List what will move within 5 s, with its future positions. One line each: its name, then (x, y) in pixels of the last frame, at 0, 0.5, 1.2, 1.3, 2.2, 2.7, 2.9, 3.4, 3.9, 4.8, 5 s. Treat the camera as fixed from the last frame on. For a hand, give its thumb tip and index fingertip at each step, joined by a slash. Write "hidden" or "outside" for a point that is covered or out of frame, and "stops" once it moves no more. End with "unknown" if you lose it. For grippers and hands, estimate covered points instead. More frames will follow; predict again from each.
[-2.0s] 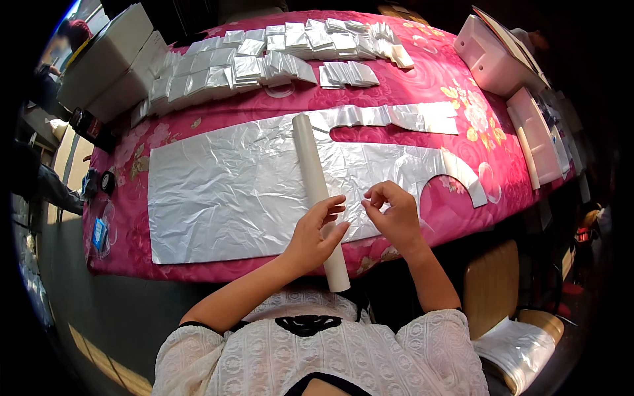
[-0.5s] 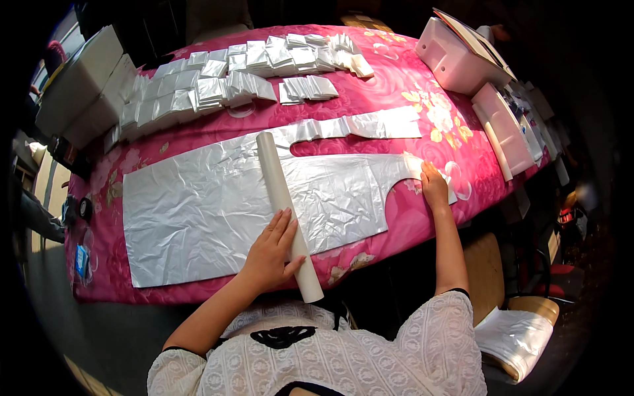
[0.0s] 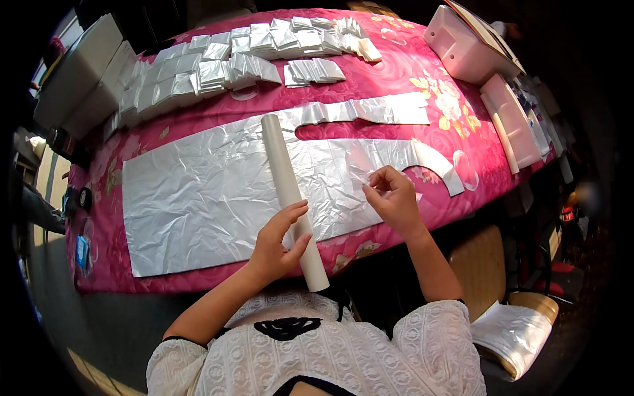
thin translucent plastic apron: (253, 193) (265, 202) (264, 203) (259, 205) (238, 195) (241, 193) (242, 192) (229, 187) (234, 185) (269, 185) (271, 190)
left hand: (309, 234)/(305, 207) (282, 224)/(289, 228) (230, 238)/(231, 238) (203, 236)/(203, 236) (280, 206)/(275, 176) (280, 207)/(272, 178) (279, 208)/(272, 179) (281, 207)/(273, 178) (293, 205)/(285, 176) (242, 124)/(265, 132) (233, 127)/(248, 134)
right hand: (367, 191)/(372, 188) (309, 222)/(303, 202) (395, 196)/(400, 191) (332, 256)/(343, 246) (311, 282)/(323, 276) (280, 132)/(283, 147) (309, 100)/(298, 106) (402, 31)/(379, 20) (137, 208)/(140, 182) (314, 241)/(300, 209) (304, 242)/(287, 210)

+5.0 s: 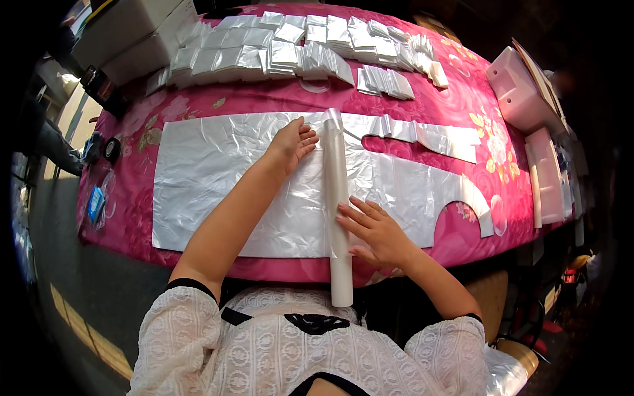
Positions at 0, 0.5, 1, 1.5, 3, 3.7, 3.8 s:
white plastic pipe: (339, 203) (211, 198) (169, 194) (176, 188) (248, 235) (221, 299) (221, 305)
thin translucent plastic apron: (327, 193) (216, 187) (180, 178) (179, 162) (255, 219) (310, 177) (313, 172)
left hand: (296, 116)/(307, 127) (153, 231)/(163, 221) (191, 274)/(165, 252) (191, 279)/(208, 256) (224, 285)/(244, 289) (202, 337)/(214, 329) (201, 342)/(210, 332)
right hand: (346, 251)/(338, 216) (219, 252)/(199, 230) (151, 214)/(140, 199) (157, 164)/(172, 149) (296, 134)/(294, 138) (352, 117)/(353, 122) (358, 115)/(359, 120)

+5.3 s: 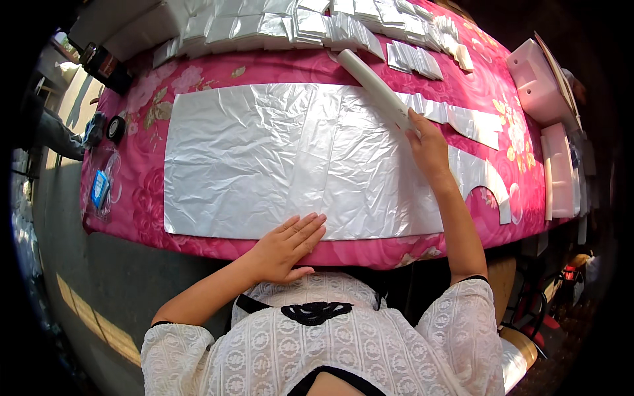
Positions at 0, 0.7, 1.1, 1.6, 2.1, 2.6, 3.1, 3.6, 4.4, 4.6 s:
white plastic pipe: (391, 102) (304, 115) stops
thin translucent plastic apron: (315, 163) (311, 175) (311, 178) (310, 183) (309, 171) (310, 159) (311, 160) (312, 194) (311, 172) (316, 171)
left hand: (313, 273)/(320, 226) (310, 262)/(327, 238) (297, 268)/(312, 255) (300, 257)/(312, 219) (286, 182)/(283, 161) (322, 217)/(311, 171) (300, 191)/(309, 163) (296, 229)/(309, 206) (302, 178)/(293, 144) (334, 197)/(311, 148)
right hand: (407, 133)/(407, 109) (327, 117)/(311, 97) (335, 219)/(310, 211) (327, 217)/(310, 202) (319, 174)/(326, 187) (318, 180)/(328, 181) (329, 173)/(317, 154) (332, 211)/(318, 201) (319, 170)/(329, 181) (318, 170)/(327, 181)

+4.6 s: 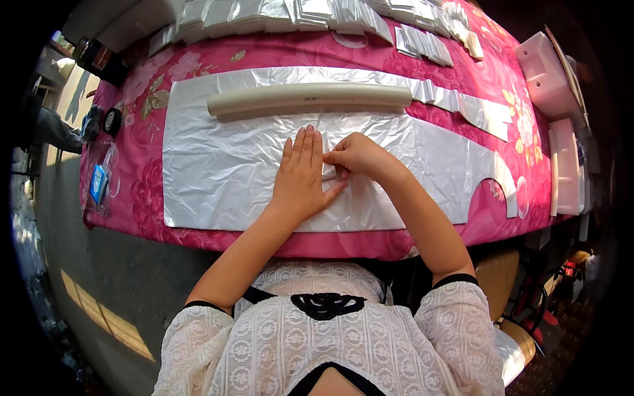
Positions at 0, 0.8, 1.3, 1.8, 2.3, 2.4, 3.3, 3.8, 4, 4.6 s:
white plastic pipe: (309, 96) (309, 96) (309, 96) (309, 96) (309, 96) (313, 101) (378, 172) (390, 173) stops
thin translucent plastic apron: (322, 158) (308, 157) (390, 87) (445, 46) (453, 51) (453, 51) hidden hidden hidden hidden
thin translucent plastic apron: (263, 158) (263, 158) (263, 158) (263, 158) (263, 158) (263, 158) (342, 152) (381, 178) (382, 175) (350, 168)
left hand: (340, 186)/(317, 134) (281, 230)/(289, 207) (253, 269)/(256, 263) (264, 239)/(273, 230) (263, 239)/(272, 230) (276, 225)/(287, 217) (379, 226)/(389, 173) (396, 212)/(395, 178) (353, 197)/(352, 191) (340, 215)/(333, 206)
right hand: (324, 157)/(333, 169) (290, 164)/(294, 131) (246, 268)/(241, 244) (453, 56)/(449, 56) (404, 61)/(408, 46) (370, 114)/(366, 86) (493, 171)/(497, 164) (411, 200)/(419, 191) (349, 260)/(347, 224) (350, 226)/(352, 216)

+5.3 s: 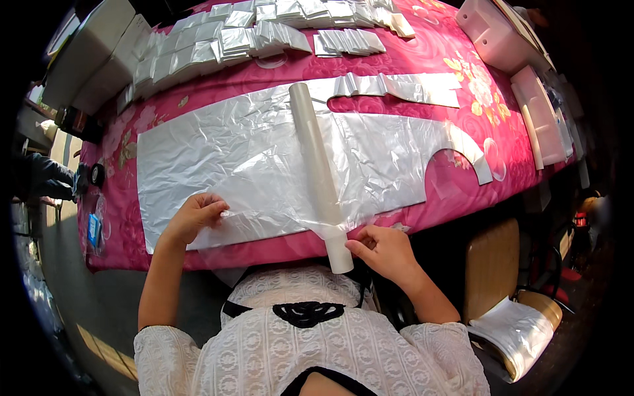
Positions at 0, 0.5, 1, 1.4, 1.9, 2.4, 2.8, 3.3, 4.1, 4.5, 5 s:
thin translucent plastic apron: (277, 176) (262, 173) (262, 169) (263, 166) (250, 163) (257, 167) stops
white plastic strip: (401, 86) (401, 86) (401, 86) (401, 86) (283, 74) (231, 93) (266, 87) (271, 91) (271, 89) (380, 74) (372, 74)
left hand: (223, 203)/(225, 209) (195, 182)/(194, 166) (311, 188)/(306, 155) (313, 189)/(305, 156) stops
right hand: (349, 245)/(359, 240) (330, 254)/(346, 255) (332, 257)/(349, 259) (320, 113)/(314, 126) (195, 105)/(216, 103) (161, 187)/(126, 173) (326, 94)/(338, 65) (326, 92)/(335, 64) (301, 69)/(297, 66) (424, 62)/(410, 57) (337, 121)/(336, 100)

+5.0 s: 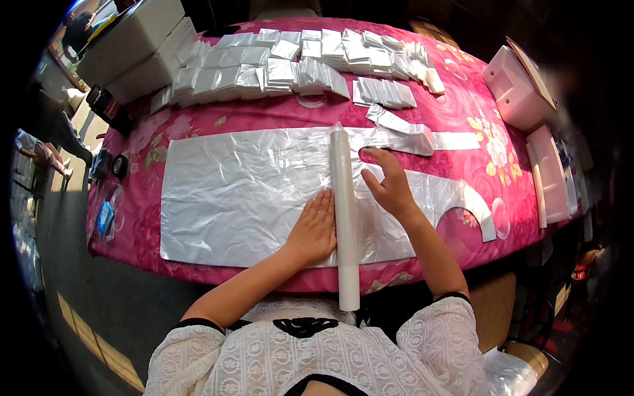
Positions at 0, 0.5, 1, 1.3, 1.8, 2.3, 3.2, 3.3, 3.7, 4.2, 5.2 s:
white plastic pipe: (346, 212) (324, 212) (230, 214) (213, 217) (224, 217) (177, 214) (220, 216) (228, 210) (256, 217) (258, 257) (232, 304)
thin translucent plastic apron: (282, 198) (309, 195) (236, 201) (221, 202) (227, 200) (184, 197) (231, 178) (237, 175) (265, 188) (266, 239) (327, 188)
left hand: (333, 230)/(331, 198) (254, 221)/(253, 188) (168, 282)/(177, 269) (210, 281)/(206, 255) (196, 281)/(195, 249) (196, 283)/(166, 261) (208, 329)/(253, 296) (208, 325)/(262, 288) (226, 276)/(251, 269) (245, 301)/(247, 301) (203, 329)/(210, 316)
right hand: (366, 171)/(367, 150) (302, 251)/(293, 219) (256, 232)/(239, 208) (223, 240)/(205, 214) (241, 248)/(221, 220) (156, 229)/(143, 205) (221, 272)/(206, 229) (227, 273)/(212, 231) (232, 275)/(243, 261) (303, 191)/(305, 187) (369, 135)/(370, 140)

